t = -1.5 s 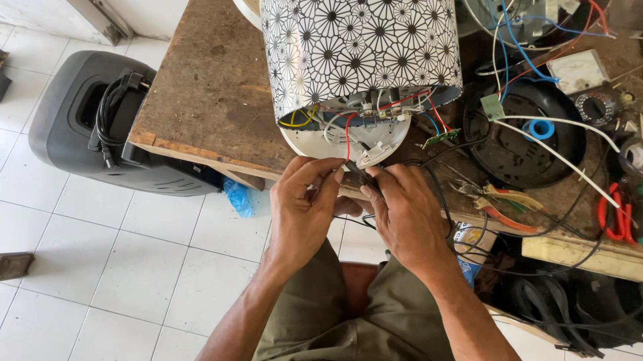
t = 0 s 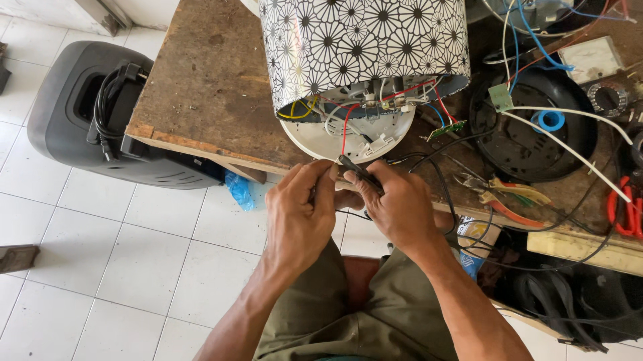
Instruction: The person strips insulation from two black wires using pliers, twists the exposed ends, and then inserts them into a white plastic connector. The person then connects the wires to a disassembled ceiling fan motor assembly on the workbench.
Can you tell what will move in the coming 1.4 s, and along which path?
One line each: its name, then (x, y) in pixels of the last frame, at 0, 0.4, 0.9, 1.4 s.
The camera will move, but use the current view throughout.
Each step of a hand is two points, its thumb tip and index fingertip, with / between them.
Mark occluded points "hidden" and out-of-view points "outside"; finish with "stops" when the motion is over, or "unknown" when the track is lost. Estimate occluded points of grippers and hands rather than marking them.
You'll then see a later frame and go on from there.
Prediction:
right hand: (351, 172)/(368, 183) (356, 181)/(365, 179) (356, 172)/(362, 167) (353, 173)/(359, 172)

